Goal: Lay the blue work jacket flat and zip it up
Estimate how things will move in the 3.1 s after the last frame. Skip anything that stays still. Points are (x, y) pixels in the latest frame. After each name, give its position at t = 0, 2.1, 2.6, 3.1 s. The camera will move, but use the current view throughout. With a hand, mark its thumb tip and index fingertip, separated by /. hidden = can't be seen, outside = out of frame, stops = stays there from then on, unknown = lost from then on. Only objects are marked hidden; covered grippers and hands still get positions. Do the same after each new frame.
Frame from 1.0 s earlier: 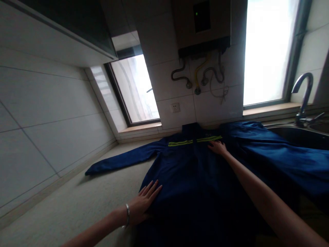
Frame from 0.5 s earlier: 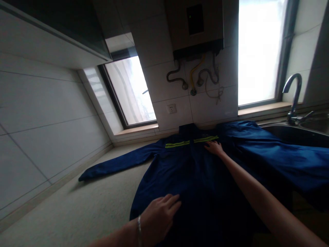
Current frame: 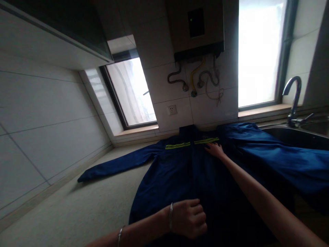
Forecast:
blue work jacket with yellow reflective stripes: (194, 183) (190, 179) stops
right hand: (205, 149)/(206, 144) (191, 141)/(190, 141) stops

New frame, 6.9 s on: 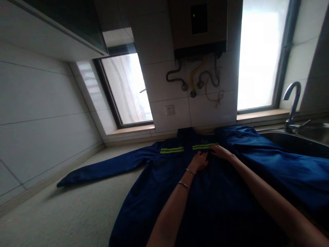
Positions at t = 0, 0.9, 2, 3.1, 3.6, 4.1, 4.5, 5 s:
left hand: (208, 161)/(209, 153) (205, 153)/(207, 151) (204, 148)/(204, 150) (204, 150)/(207, 149) (167, 155)/(166, 151) (164, 155)/(161, 152) (161, 154)/(160, 152) (159, 154)/(160, 155)
right hand: (211, 153)/(207, 150) (210, 147)/(207, 146) (209, 149)/(206, 147) (208, 150)/(206, 149) (221, 137)/(220, 133) unknown

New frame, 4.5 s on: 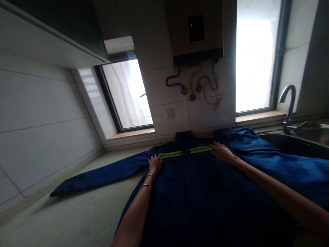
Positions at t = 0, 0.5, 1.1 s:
left hand: (162, 158)/(161, 156) (160, 158)/(161, 158) (175, 162)/(176, 157)
right hand: (213, 151)/(211, 144) (213, 155)/(211, 153) (214, 155)/(211, 153)

